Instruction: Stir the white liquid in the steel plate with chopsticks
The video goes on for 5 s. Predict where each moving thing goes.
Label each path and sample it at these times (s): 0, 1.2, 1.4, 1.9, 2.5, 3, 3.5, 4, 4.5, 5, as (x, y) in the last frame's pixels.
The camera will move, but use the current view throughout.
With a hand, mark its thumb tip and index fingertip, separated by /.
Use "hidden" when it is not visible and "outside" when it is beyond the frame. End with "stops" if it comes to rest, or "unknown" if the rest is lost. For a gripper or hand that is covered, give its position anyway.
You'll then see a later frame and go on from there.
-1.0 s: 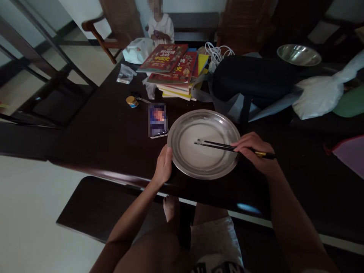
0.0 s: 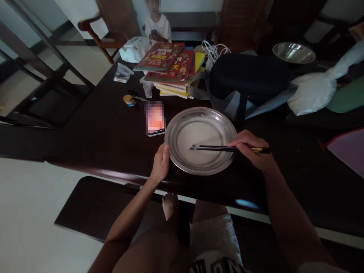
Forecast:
pair of black chopsticks with gold bands: (232, 149) (243, 147) (236, 145) (237, 149) (240, 149) (240, 144) (236, 149) (241, 147) (235, 146) (239, 148)
right hand: (237, 143)/(230, 147) (244, 138)/(235, 139) (239, 141)/(232, 143) (240, 141)/(232, 142) (243, 139)/(234, 139) (241, 140)/(233, 142) (241, 142)/(232, 143) (243, 139)/(234, 140) (239, 142)/(231, 143) (242, 140)/(234, 140)

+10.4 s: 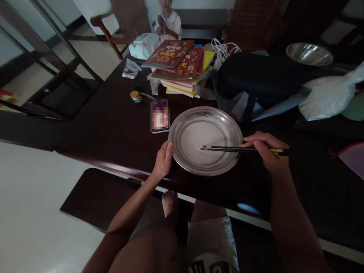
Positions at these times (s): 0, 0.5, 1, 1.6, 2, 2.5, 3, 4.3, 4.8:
pair of black chopsticks with gold bands: (246, 149) (241, 146) (242, 150) (245, 149) (238, 148) (247, 148) (239, 147) (248, 150) (246, 153)

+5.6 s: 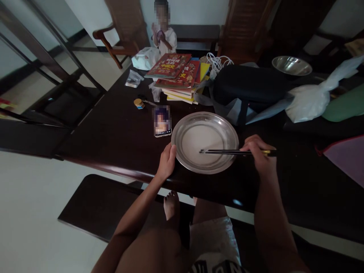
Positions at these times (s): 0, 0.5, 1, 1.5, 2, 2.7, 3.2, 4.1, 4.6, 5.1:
pair of black chopsticks with gold bands: (239, 152) (231, 152) (231, 149) (238, 150) (239, 153) (238, 150) (241, 152) (238, 155) (233, 155) (231, 153)
right hand: (247, 141)/(239, 151) (236, 148)/(232, 154) (234, 148)/(232, 153) (243, 145)/(237, 151) (247, 145)/(239, 153) (243, 144)/(237, 151) (250, 144)/(241, 154) (244, 147)/(235, 150) (238, 148)/(230, 151) (235, 149)/(228, 149)

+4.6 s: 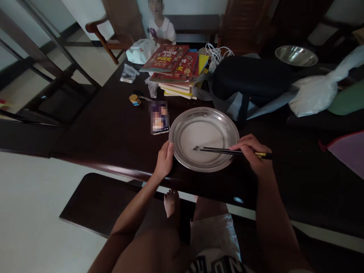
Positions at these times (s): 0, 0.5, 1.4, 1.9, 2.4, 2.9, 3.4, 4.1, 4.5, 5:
pair of black chopsticks with gold bands: (234, 152) (232, 151) (233, 148) (241, 148) (245, 148) (243, 149) (244, 150) (232, 149) stops
right hand: (240, 146)/(231, 149) (236, 147)/(229, 147) (237, 145)/(230, 146) (244, 141)/(235, 143) (249, 140)/(239, 143) (251, 141)/(241, 144) (253, 140)/(243, 144) (235, 147)/(227, 147) stops

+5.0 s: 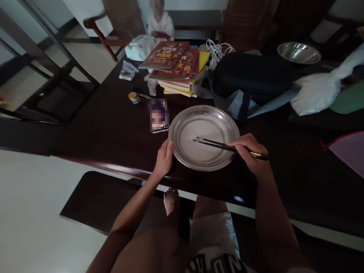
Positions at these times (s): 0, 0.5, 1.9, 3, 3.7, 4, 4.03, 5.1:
pair of black chopsticks with gold bands: (233, 148) (236, 148) (241, 150) (236, 148) (236, 152) (244, 148) (243, 150) (232, 149)
right hand: (236, 145)/(228, 146) (238, 144)/(230, 144) (248, 142)/(238, 145) (238, 145)/(230, 145) (241, 144)/(234, 144) (252, 139)/(242, 140) (250, 140)/(241, 141) (236, 146)/(228, 146)

